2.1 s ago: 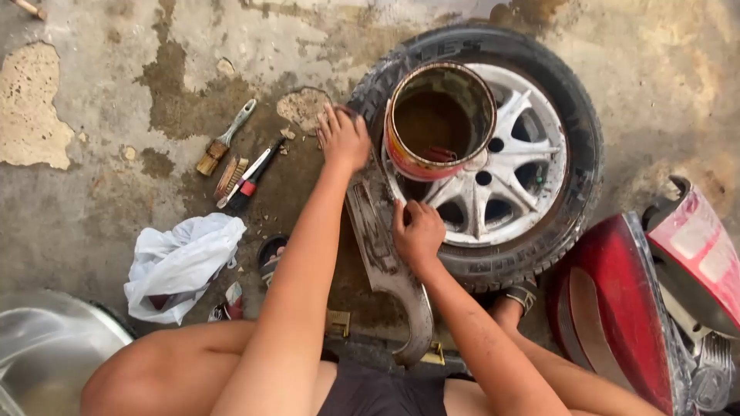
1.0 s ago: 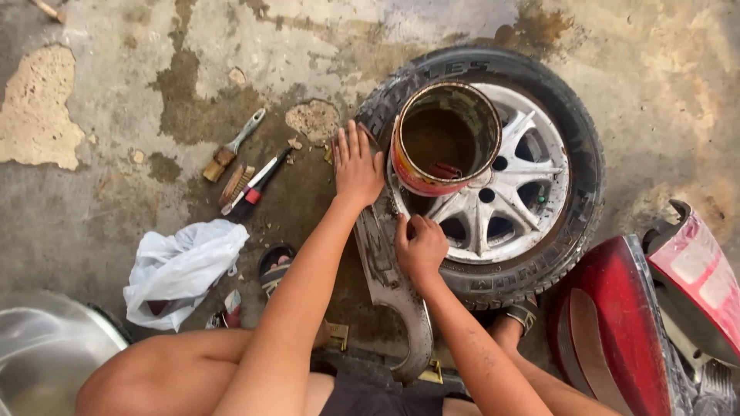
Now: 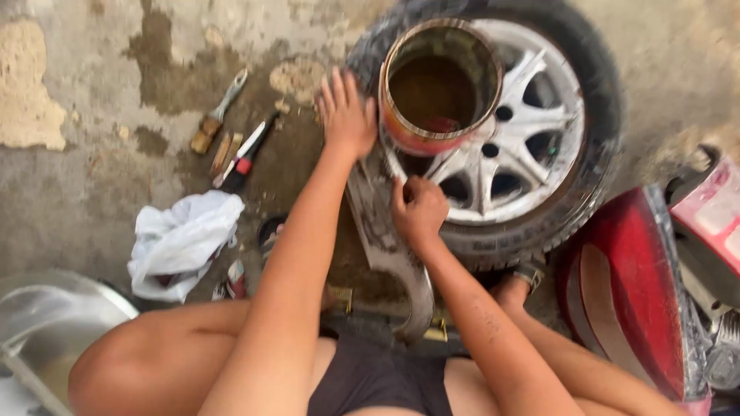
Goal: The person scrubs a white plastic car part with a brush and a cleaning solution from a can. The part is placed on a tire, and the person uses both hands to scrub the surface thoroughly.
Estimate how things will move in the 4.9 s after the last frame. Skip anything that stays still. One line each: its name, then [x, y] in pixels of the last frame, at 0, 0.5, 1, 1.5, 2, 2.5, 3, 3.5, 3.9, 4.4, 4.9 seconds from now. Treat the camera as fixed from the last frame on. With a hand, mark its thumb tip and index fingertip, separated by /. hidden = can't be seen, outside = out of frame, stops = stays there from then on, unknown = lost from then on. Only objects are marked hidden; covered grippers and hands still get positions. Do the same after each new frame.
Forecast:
long white plastic guard with curved end: [378, 217] [383, 234] [384, 224] [388, 222] [381, 217] [382, 231] [380, 222] [389, 229] [390, 223] [385, 223] [382, 221]
left hand: [373, 103]/[348, 75] [385, 162]/[364, 133] [409, 222]/[384, 191] [391, 142]/[367, 112] [403, 192]/[383, 162] [387, 155]/[369, 122] [379, 133]/[364, 103] [395, 185]/[384, 152] [407, 205]/[397, 170] [402, 203]/[391, 168] [406, 216]/[396, 182]
right hand: [397, 178]/[407, 200] [404, 175]/[404, 200] [403, 179]/[405, 190] [432, 198]/[436, 206] [430, 192]/[436, 205] [423, 194]/[435, 208] [424, 192]/[435, 208] [421, 194]/[434, 208] [420, 194]/[434, 206] [413, 199]/[436, 206] [421, 194]/[435, 209]

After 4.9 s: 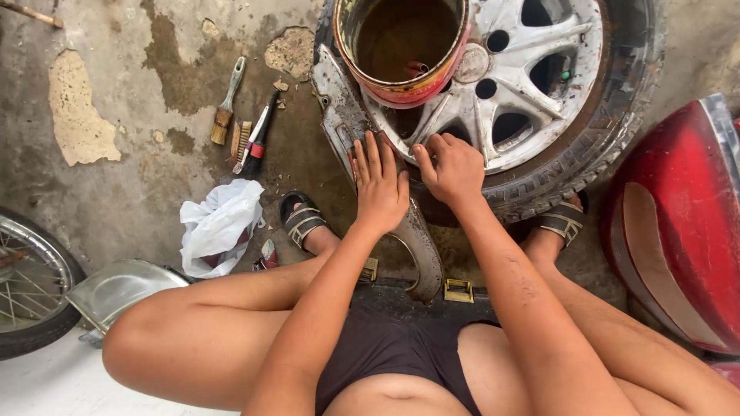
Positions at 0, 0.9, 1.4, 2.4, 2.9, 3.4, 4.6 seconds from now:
long white plastic guard with curved end: [377, 181] [384, 189] [378, 189] [381, 192] [383, 188] [381, 186] [387, 197]
piece of reddish-gray sandpaper: [372, 155] [359, 139] [337, 110] [336, 92] [348, 124] [351, 122] [354, 137]
left hand: [403, 173]/[386, 139] [393, 160]/[374, 124] [368, 115]/[338, 94] [366, 101]/[339, 71] [379, 132]/[358, 103] [383, 133]/[365, 98] [390, 150]/[370, 116]
right hand: [414, 147]/[433, 161] [414, 147]/[432, 159] [416, 145]/[429, 154] [414, 145]/[434, 155] [414, 145]/[431, 159] [416, 145]/[435, 160] [401, 174]/[435, 158]

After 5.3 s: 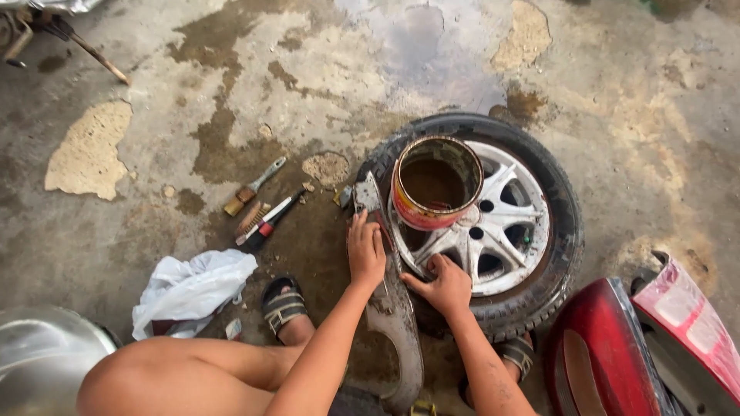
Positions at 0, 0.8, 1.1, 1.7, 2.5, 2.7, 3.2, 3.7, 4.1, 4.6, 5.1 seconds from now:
long white plastic guard with curved end: [387, 294] [390, 286] [386, 285] [389, 268] [403, 265] [403, 264] [405, 270] [405, 275] [399, 269] [410, 264] [409, 262]
open red and yellow can: [436, 184] [436, 184] [436, 184] [436, 184] [436, 184] [434, 180] [497, 191] [501, 205] stops
piece of reddish-gray sandpaper: [364, 231] [372, 220] [373, 208] [370, 253] [376, 247] [372, 246] [376, 249] [379, 246] [378, 243] [394, 235] [399, 229]
left hand: [377, 230]/[380, 228] [398, 233]/[383, 208] [400, 218]/[385, 192] [382, 260]/[362, 237] [399, 263]/[379, 233] [397, 264]/[375, 233] [400, 263]/[378, 234] [402, 259]/[379, 231] [401, 258]/[381, 229] [410, 249]/[404, 230] [418, 242]/[406, 218]
right hand: [401, 279]/[432, 271] [412, 271]/[434, 261] [397, 262]/[409, 255] [400, 265]/[408, 269] [470, 195]/[467, 213] [443, 200]/[457, 206] [518, 222]/[520, 219] [444, 266]/[450, 269] [414, 262]/[420, 247] [426, 249]/[429, 242] [431, 254]/[431, 245]

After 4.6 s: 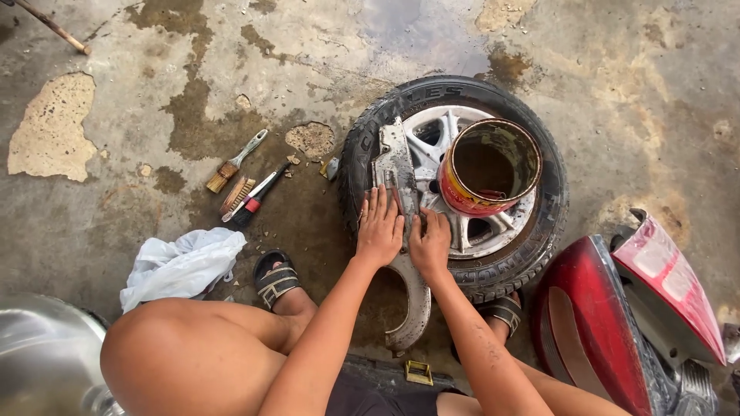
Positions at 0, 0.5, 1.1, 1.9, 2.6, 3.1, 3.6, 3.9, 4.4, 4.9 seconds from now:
piece of reddish-gray sandpaper: [385, 203] [390, 197] [392, 204] [389, 174] [392, 175] [396, 199] [395, 203] [395, 190] [395, 205] [388, 173]
left hand: [403, 216]/[395, 197] [409, 209]/[397, 185] [410, 217]/[398, 193] [411, 190]/[399, 168] [416, 195]/[403, 169] [417, 214]/[408, 191] [415, 224]/[407, 196] [415, 209]/[405, 179] [413, 225]/[406, 198] [403, 184]/[400, 169]

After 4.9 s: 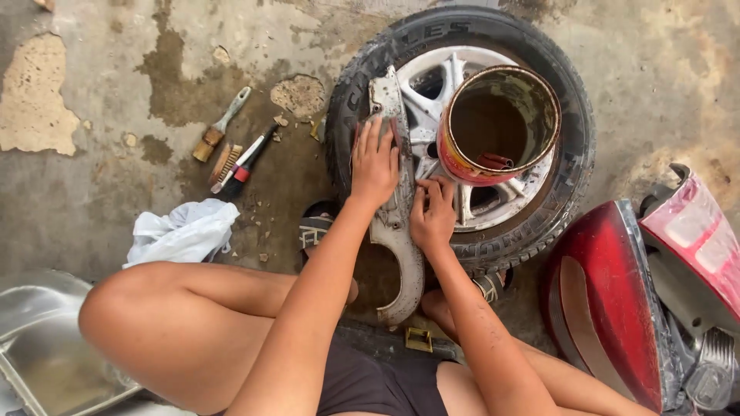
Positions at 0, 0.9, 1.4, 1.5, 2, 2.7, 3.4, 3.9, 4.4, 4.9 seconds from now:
piece of reddish-gray sandpaper: [378, 135] [378, 129] [388, 177] [385, 151] [383, 156] [388, 189] [385, 136] [390, 180] [383, 119] [385, 132]
left hand: [395, 148]/[392, 130] [401, 142]/[393, 120] [408, 194]/[403, 168] [407, 166]/[400, 142] [404, 173]/[395, 144] [406, 207]/[400, 180] [408, 152]/[399, 128] [409, 204]/[402, 169] [405, 136]/[396, 108] [406, 147]/[397, 119]

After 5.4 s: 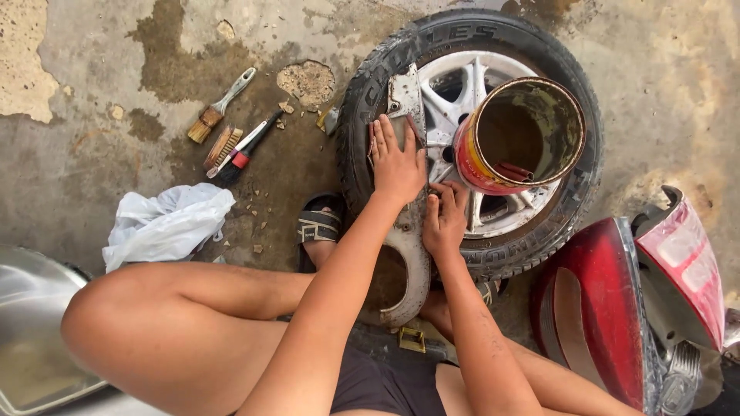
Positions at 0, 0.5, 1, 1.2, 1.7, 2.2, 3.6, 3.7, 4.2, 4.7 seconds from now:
piece of reddish-gray sandpaper: [397, 134] [397, 139] [398, 146] [398, 181] [395, 195] [393, 214] [392, 218] [398, 238] [395, 218] [395, 197]
left hand: [422, 152]/[409, 126] [418, 157]/[409, 131] [420, 163]/[410, 140] [416, 205]/[411, 174] [414, 217]/[407, 185] [415, 239]/[406, 208] [415, 241]/[403, 213] [420, 264]/[410, 233] [416, 244]/[405, 211] [423, 227]/[423, 193]

